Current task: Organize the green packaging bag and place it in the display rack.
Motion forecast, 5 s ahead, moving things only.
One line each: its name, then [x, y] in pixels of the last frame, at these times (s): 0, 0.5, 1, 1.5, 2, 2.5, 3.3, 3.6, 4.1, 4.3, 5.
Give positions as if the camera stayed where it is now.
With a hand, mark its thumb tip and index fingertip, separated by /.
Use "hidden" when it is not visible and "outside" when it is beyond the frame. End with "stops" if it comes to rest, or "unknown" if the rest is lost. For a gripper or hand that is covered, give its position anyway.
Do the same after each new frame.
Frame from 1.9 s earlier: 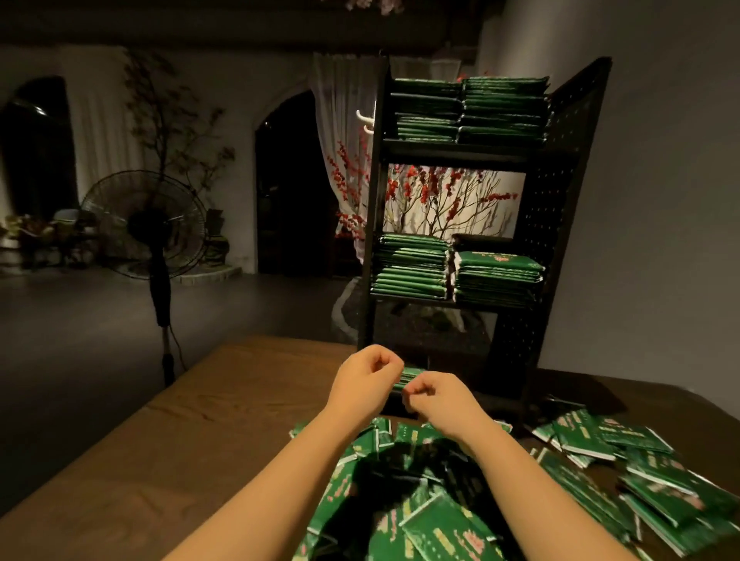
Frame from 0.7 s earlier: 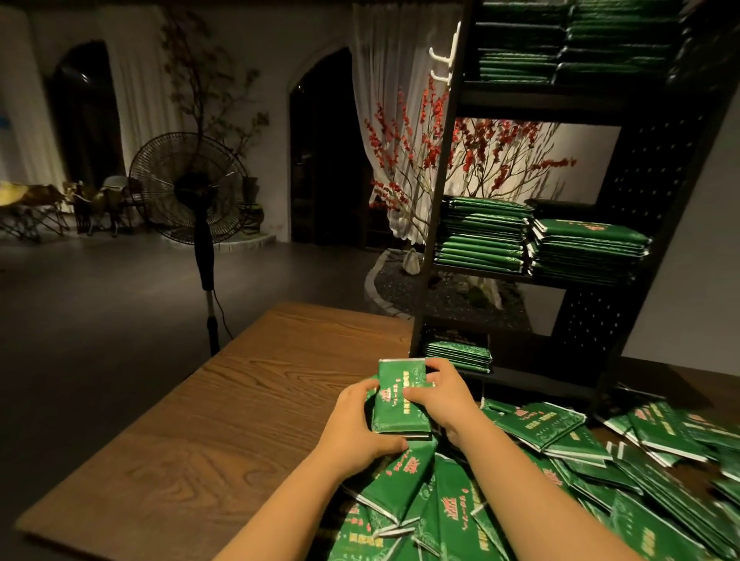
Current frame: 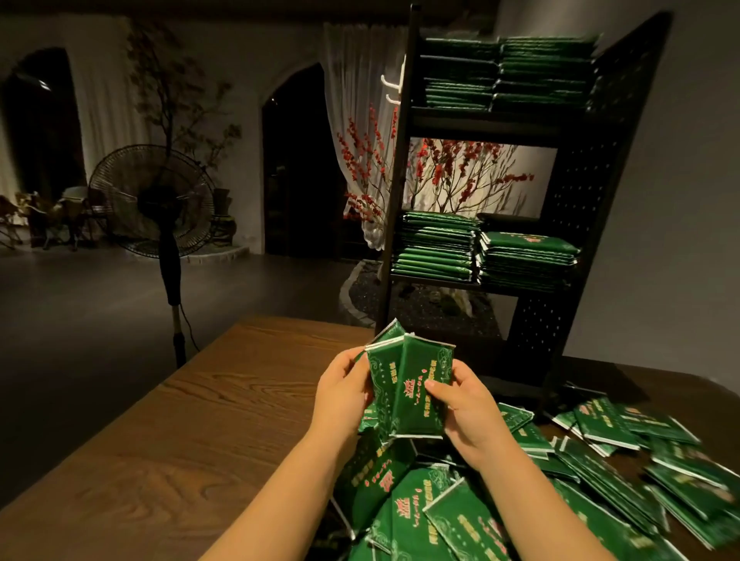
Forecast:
stack of green packets: [409, 384] [429, 375] [426, 364] [468, 362] [479, 340] [484, 332] [530, 233] [527, 225] [533, 228] [536, 226] [530, 228]
left hand: [373, 351]/[377, 348] [386, 316]/[413, 335] [417, 342]/[401, 344] [427, 350]/[418, 331] [453, 337]/[446, 316] [429, 323]/[467, 319] [522, 245]/[531, 254] [519, 219]/[525, 237] [512, 235]/[528, 238] [524, 232]/[535, 233] [514, 229]/[521, 221]
right hand: [424, 387]/[423, 368] [430, 367]/[436, 353] [467, 357]/[470, 336] [499, 371]/[493, 354] [504, 343]/[507, 328] [507, 344]/[518, 324] [566, 247]/[559, 254] [564, 223]/[557, 237] [573, 238]/[566, 244] [564, 233]/[549, 235] [564, 230]/[552, 231]

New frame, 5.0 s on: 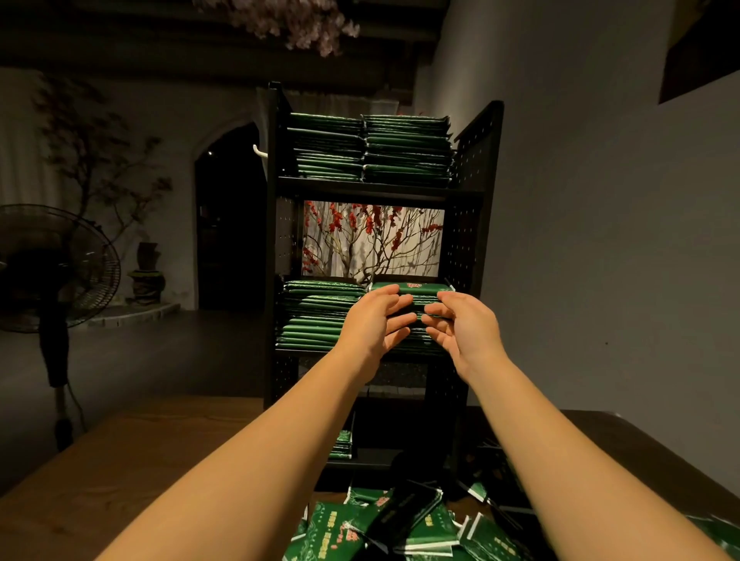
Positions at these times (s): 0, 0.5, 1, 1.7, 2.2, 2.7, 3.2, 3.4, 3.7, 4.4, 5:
stack of green packets: hidden hidden hidden outside outside outside [264, 560] [267, 540] [244, 520] [307, 493] [260, 496]
left hand: [394, 295]/[402, 285] [394, 314]/[403, 309] [334, 422]/[338, 426] [262, 536]/[260, 508] outside/[256, 505] outside [222, 530]/[221, 525] [233, 528]/[235, 518] [241, 516]/[240, 497] [245, 532]/[235, 490] [209, 505]/[211, 484]
right hand: [442, 293]/[434, 293] [425, 326]/[414, 316] [341, 429]/[333, 433] [303, 530]/[317, 501] [306, 524]/[311, 494] [295, 538]/[337, 486] [311, 532]/[330, 463] [308, 519]/[299, 504] [267, 543]/[266, 515] [316, 513]/[338, 460] [287, 512]/[289, 471]

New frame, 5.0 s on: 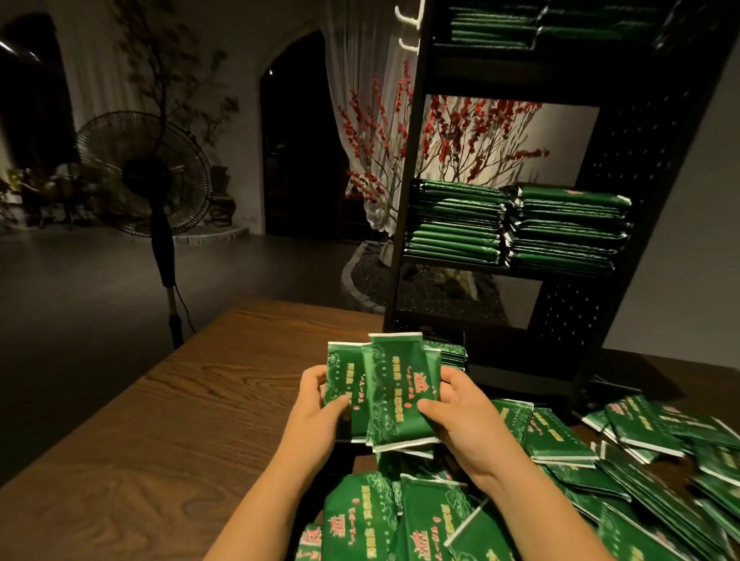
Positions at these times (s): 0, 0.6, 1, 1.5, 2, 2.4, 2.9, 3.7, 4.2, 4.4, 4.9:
stack of green packets: [391, 391] [321, 375] [328, 401] [331, 405] [347, 362] [401, 352] [453, 327] [434, 338] stops
left hand: [343, 392]/[343, 374] [325, 389]/[329, 378] [302, 405]/[294, 357] [300, 413]/[301, 386] [315, 375]/[312, 360] [362, 359]/[366, 367] [426, 338]/[430, 344] [410, 352]/[419, 351] [425, 354]/[432, 348] [431, 353]/[436, 349] [429, 376]/[438, 382]
right hand: [417, 408]/[415, 374] [335, 389]/[353, 370] [341, 403]/[354, 373] [349, 411]/[364, 373] [370, 360]/[370, 350] [434, 350]/[434, 354] [483, 322]/[485, 331] [466, 331]/[459, 346] [461, 342]/[459, 357] [468, 352]/[460, 362] [437, 374]/[432, 383]

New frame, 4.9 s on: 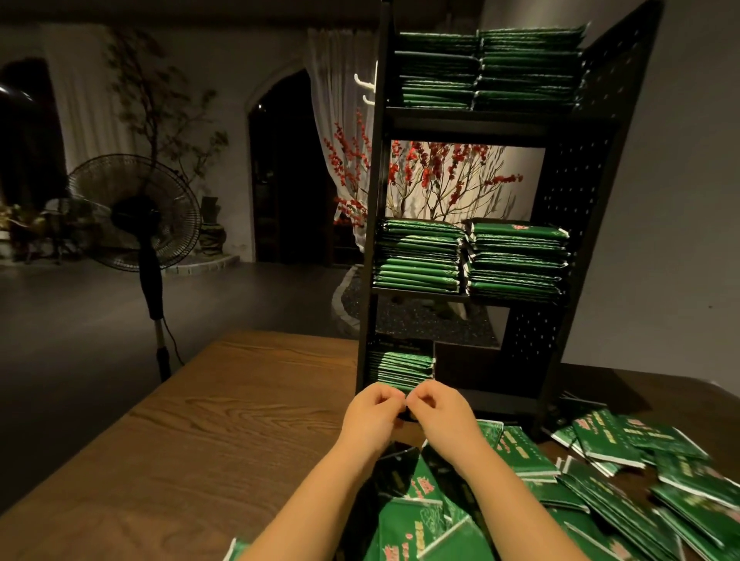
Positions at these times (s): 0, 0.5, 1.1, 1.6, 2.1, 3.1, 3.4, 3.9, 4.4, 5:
stack of green packets: hidden hidden [339, 518] [341, 484] [334, 481] [333, 449] [317, 457] [318, 461] [359, 406] [427, 352]
left hand: [400, 400]/[409, 405] [380, 473]/[386, 473] [376, 554]/[354, 492] [330, 452]/[332, 478] [295, 453]/[287, 435] [316, 451]/[297, 414] [278, 450]/[280, 423] [286, 466]/[283, 454] [323, 421]/[327, 415] [396, 359]/[400, 363]
right hand: [408, 397]/[403, 406] [413, 473]/[409, 485] [378, 532]/[382, 485] [343, 452]/[358, 441] [348, 457]/[360, 473] [345, 447]/[348, 431] [329, 465]/[350, 425] [341, 466]/[351, 428] [391, 409]/[391, 407] [469, 362]/[466, 362]

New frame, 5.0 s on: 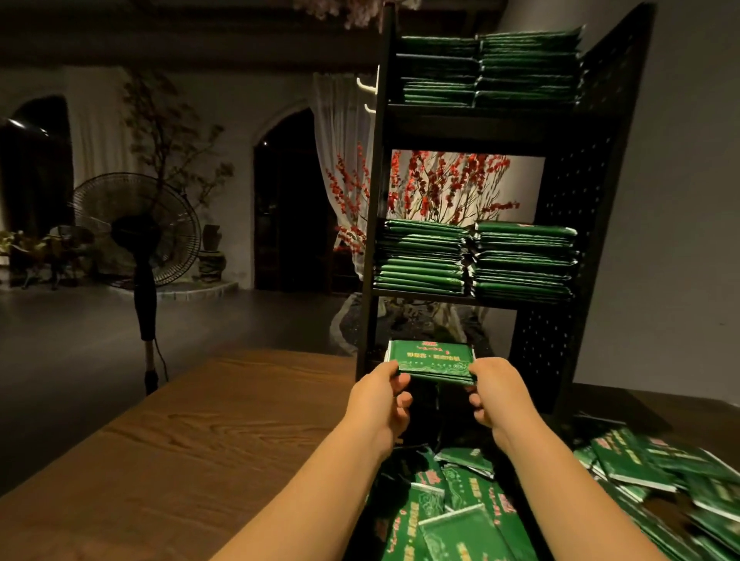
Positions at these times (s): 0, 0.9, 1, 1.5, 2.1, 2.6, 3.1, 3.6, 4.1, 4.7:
stack of green packets: [430, 360] [413, 363] stops
stack of green packets: hidden hidden hidden [386, 466] [384, 466] [368, 449] [360, 421] [365, 440] [368, 450] [407, 407]
left hand: [397, 367]/[401, 372] [391, 369]/[400, 369] [392, 378]/[396, 380] [361, 453]/[364, 457] [365, 463]/[368, 438] [359, 452]/[351, 430] [335, 423]/[330, 406] [335, 443]/[329, 414] [335, 457]/[339, 443] [370, 428]/[368, 445]
right hand: [476, 371]/[473, 371] [447, 359]/[443, 369] [450, 360]/[445, 368] [409, 428]/[400, 438] [410, 453]/[416, 489] [364, 477]/[372, 449] [386, 434]/[393, 424] [392, 433]/[406, 438] [393, 451]/[408, 453] [444, 413]/[444, 422]

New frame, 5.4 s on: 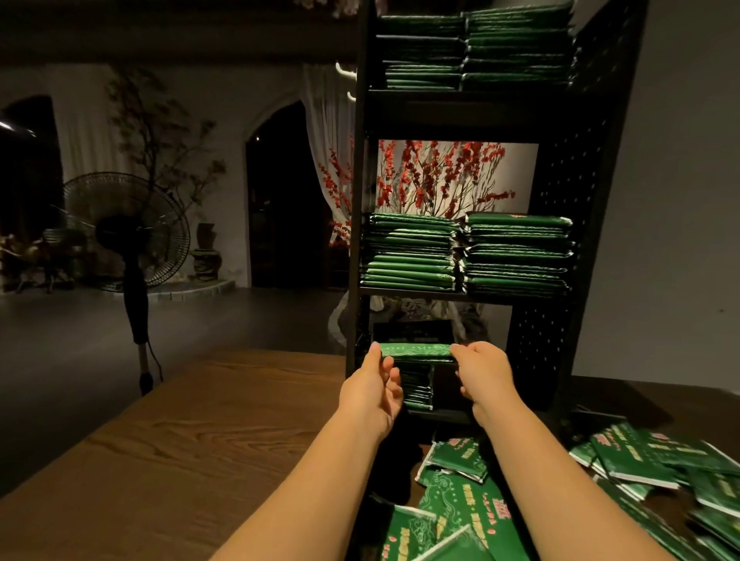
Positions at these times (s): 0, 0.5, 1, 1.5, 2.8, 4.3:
stack of green packets: [416, 350] [412, 352] [401, 350] stops
stack of green packets: [419, 537] [419, 537] [419, 537] outside [369, 498] [358, 485]
left hand: [382, 345]/[396, 361] [383, 352]/[391, 353] [392, 389]/[398, 394] outside/[391, 505] [335, 468]/[343, 466] [306, 438]/[310, 444]
right hand: [453, 346]/[462, 360] [443, 348]/[439, 363] [419, 392]/[413, 395] [427, 513]/[417, 503] [379, 432]/[384, 420] [385, 435]/[382, 423]

